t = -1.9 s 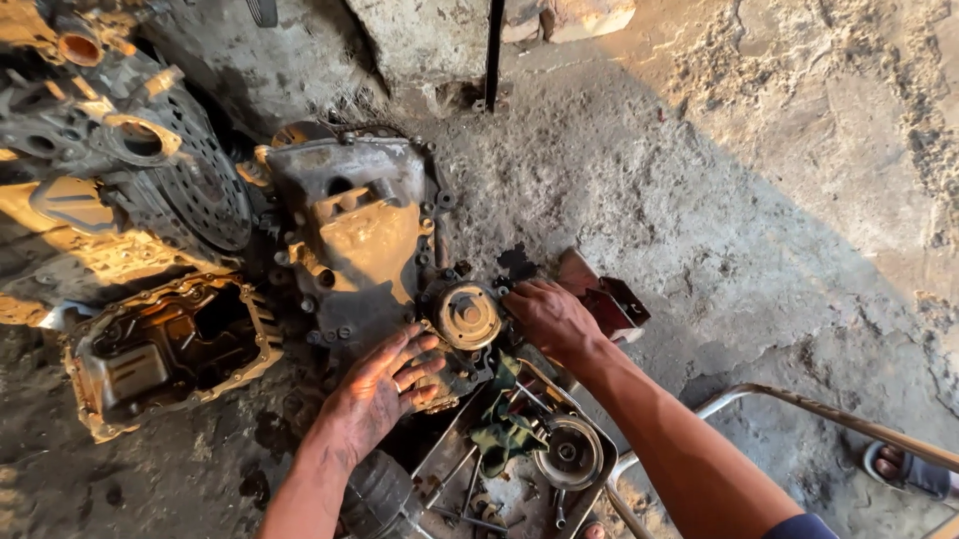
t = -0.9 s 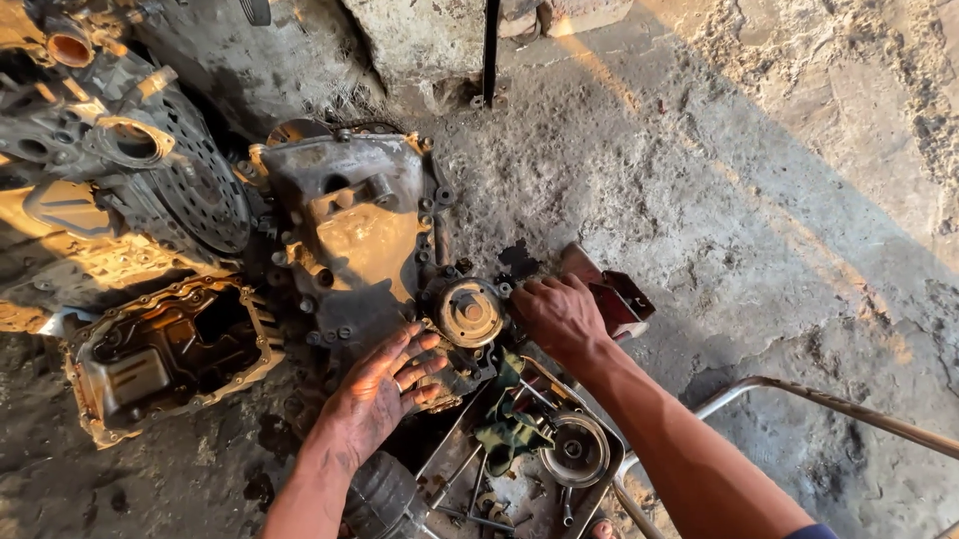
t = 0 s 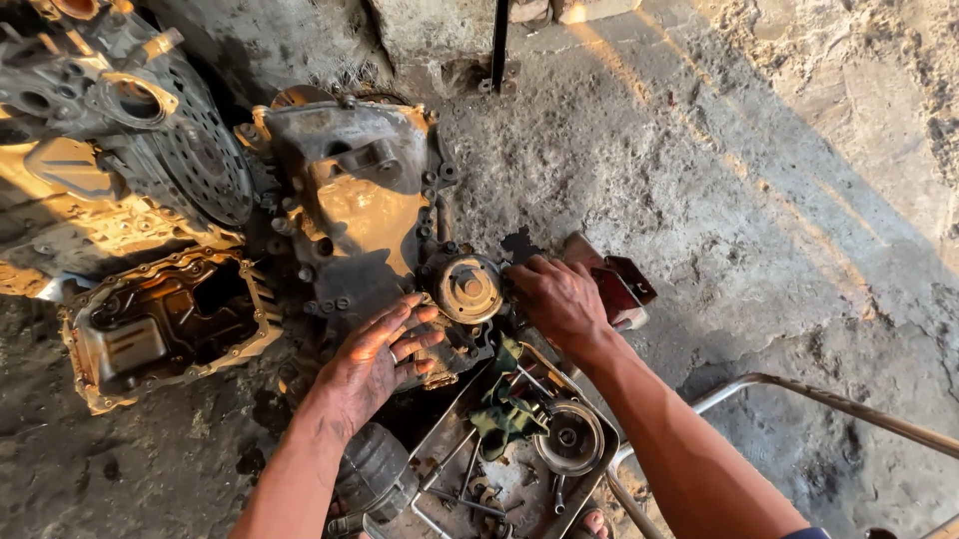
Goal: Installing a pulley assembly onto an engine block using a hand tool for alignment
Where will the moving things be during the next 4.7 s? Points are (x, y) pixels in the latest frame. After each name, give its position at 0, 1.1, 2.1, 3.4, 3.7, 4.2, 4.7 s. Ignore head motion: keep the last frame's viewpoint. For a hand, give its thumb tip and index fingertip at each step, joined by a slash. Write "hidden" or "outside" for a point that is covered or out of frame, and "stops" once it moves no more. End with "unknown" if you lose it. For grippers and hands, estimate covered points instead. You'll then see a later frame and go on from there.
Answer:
metal T-handle socket wrench: (502, 404) (502, 404) (515, 384) (543, 438) (579, 380) (498, 329) (454, 367)
left hand: (406, 308)/(421, 297) (389, 296)/(414, 294) (353, 308)/(395, 285) (379, 310)/(395, 280) (446, 363)/(444, 319) (516, 408)/(506, 381) (571, 317)/(539, 287)
right hand: (514, 296)/(515, 283) (510, 296)/(519, 286) (527, 372)/(525, 362) (559, 461)/(565, 456) (607, 403)/(604, 386) (539, 355)/(534, 338) (506, 381)/(484, 335)

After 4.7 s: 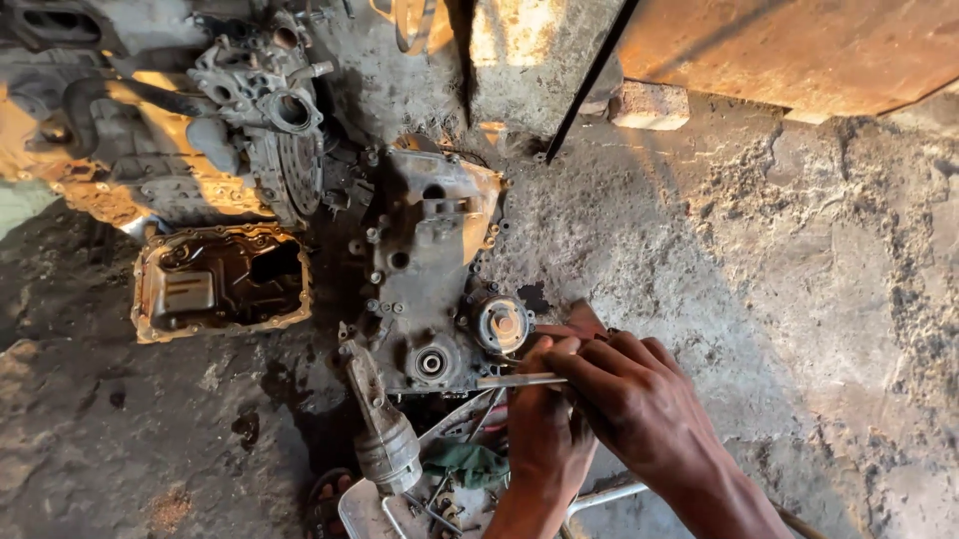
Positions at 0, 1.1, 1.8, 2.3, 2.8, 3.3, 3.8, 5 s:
metal T-handle socket wrench: (539, 379) (592, 402) (599, 416) (601, 434) (604, 395) (549, 382) (565, 376) (569, 398)
left hand: (601, 369)/(584, 343) (605, 400)/(606, 366) (597, 398)/(593, 384) (603, 396)/(594, 376) (602, 388)/(588, 387) (593, 400)/(596, 382) (594, 392)/(586, 370) (586, 390)/(575, 371)
right hand: (555, 399)/(547, 365) (562, 390)/(576, 302) (565, 502)/(602, 397) (591, 384)/(620, 289) (608, 462)/(659, 382) (532, 442)/(569, 328) (541, 356)/(543, 379) (575, 411)/(616, 454)

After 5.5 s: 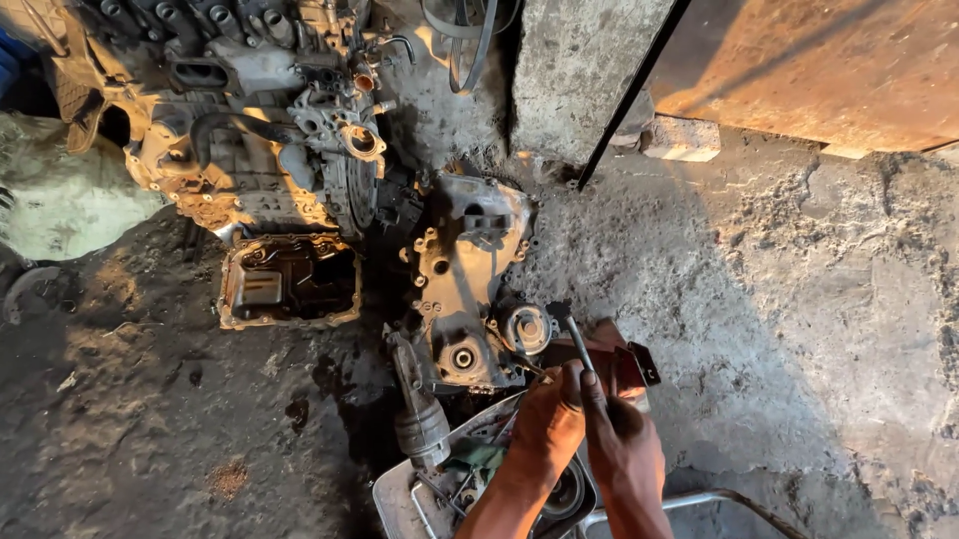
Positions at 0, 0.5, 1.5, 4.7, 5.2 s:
metal T-handle socket wrench: (584, 364) (591, 354) (609, 341) (605, 284) (581, 265)
left hand: (571, 396)/(581, 384) (579, 394)/(582, 386) (583, 369)/(572, 390) (579, 287)/(590, 280) (590, 267)/(589, 272)
right hand: (587, 378)/(585, 438) (593, 362)/(568, 397) (608, 352)/(572, 393) (556, 320)/(572, 270) (609, 284)/(632, 240)

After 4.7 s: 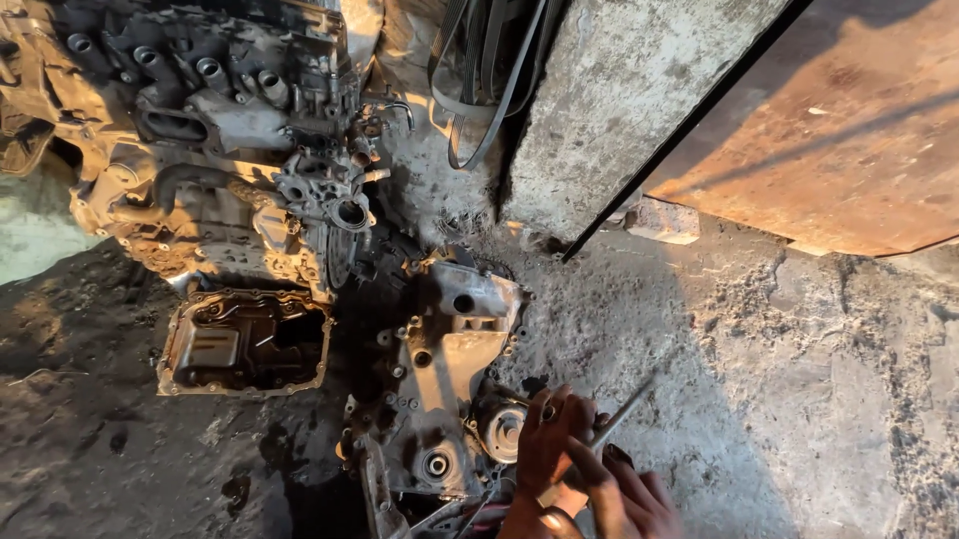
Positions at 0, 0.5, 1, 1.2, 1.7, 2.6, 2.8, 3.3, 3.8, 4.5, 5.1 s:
metal T-handle socket wrench: (601, 436) (577, 413) (591, 442) (573, 429) (580, 427) (575, 420) (593, 431) (596, 430) (590, 438) (598, 413) (585, 445)
left hand: (566, 415)/(580, 411) (585, 411)/(583, 415) (597, 441)/(598, 421) (594, 425)/(581, 419) (567, 429)/(570, 413) (581, 415)/(569, 403) (579, 416)/(581, 415) (584, 439)/(575, 413) (591, 418)/(580, 418) (559, 411)/(566, 395) (584, 426)/(573, 389)
right hand: (553, 500)/(573, 437) (610, 451)/(635, 398) (568, 426)/(578, 351) (603, 433)/(624, 378) (548, 501)/(550, 442) (623, 450)/(629, 443) (587, 518)/(598, 494) (574, 382)/(585, 358) (611, 455)/(646, 419) (596, 414)/(576, 452) (598, 424)/(605, 406)

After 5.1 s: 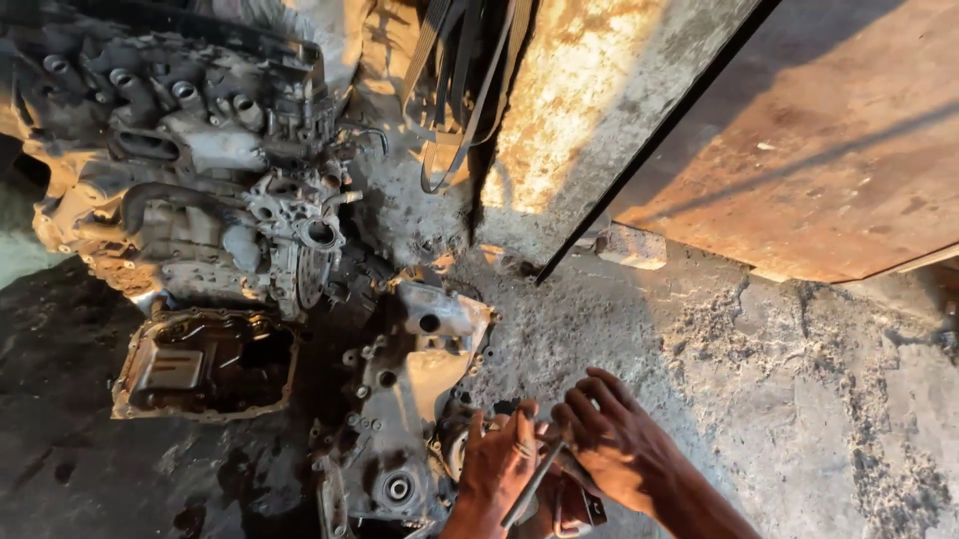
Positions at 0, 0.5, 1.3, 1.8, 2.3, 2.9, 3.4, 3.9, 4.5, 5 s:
metal T-handle socket wrench: (545, 464) (541, 426) (542, 410) (537, 411) (558, 414) (566, 412) (570, 406) (572, 408) (562, 416) (536, 427)
left hand: (547, 445)/(536, 408) (533, 443)/(529, 398) (501, 421)/(515, 381) (534, 419)/(533, 408) (573, 407)/(563, 380) (570, 377)/(572, 407) (571, 400)/(550, 360) (573, 403)/(552, 357) (590, 396)/(575, 371) (472, 457)/(498, 436)
right hand: (558, 442)/(565, 423) (544, 441)/(576, 462) (530, 434)/(521, 430) (530, 444)/(511, 429) (539, 453)/(519, 463) (538, 454)/(521, 454) (534, 457)/(527, 447) (532, 460)/(533, 430) (527, 449)/(523, 435) (519, 463)/(500, 456)

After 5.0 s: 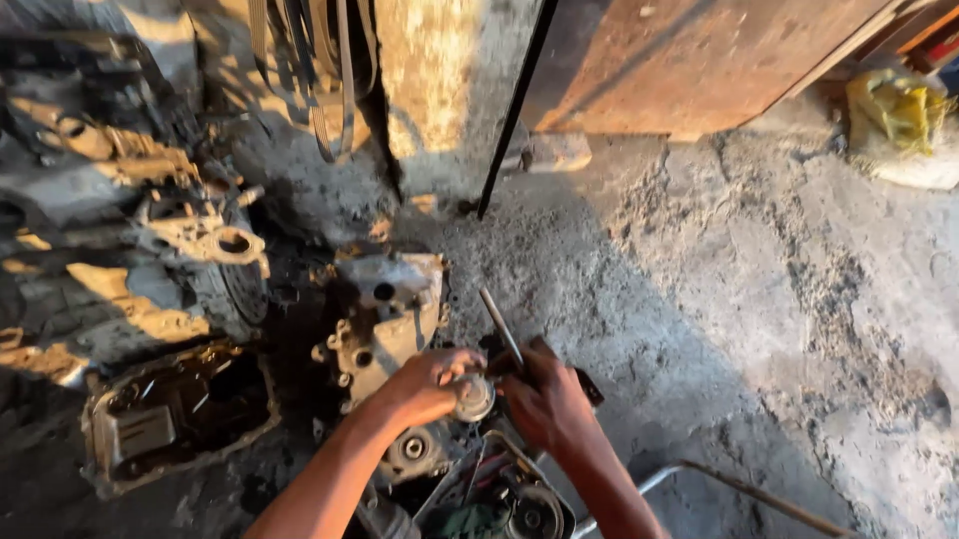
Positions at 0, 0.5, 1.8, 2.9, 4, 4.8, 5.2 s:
metal T-handle socket wrench: (511, 346) (480, 373) (508, 380) (508, 369) (508, 370) (526, 371) (515, 395)
left hand: (465, 394)/(482, 367) (490, 409)/(493, 388) (523, 414)/(523, 373) (534, 409)/(520, 386) (517, 385)/(507, 370) (521, 382)/(506, 351) (523, 391)/(506, 357)
right hand: (506, 382)/(488, 383) (497, 385)/(492, 384) (467, 385)/(482, 340) (481, 387)/(470, 333) (520, 392)/(524, 379) (500, 409)/(533, 354) (493, 354)/(516, 281)

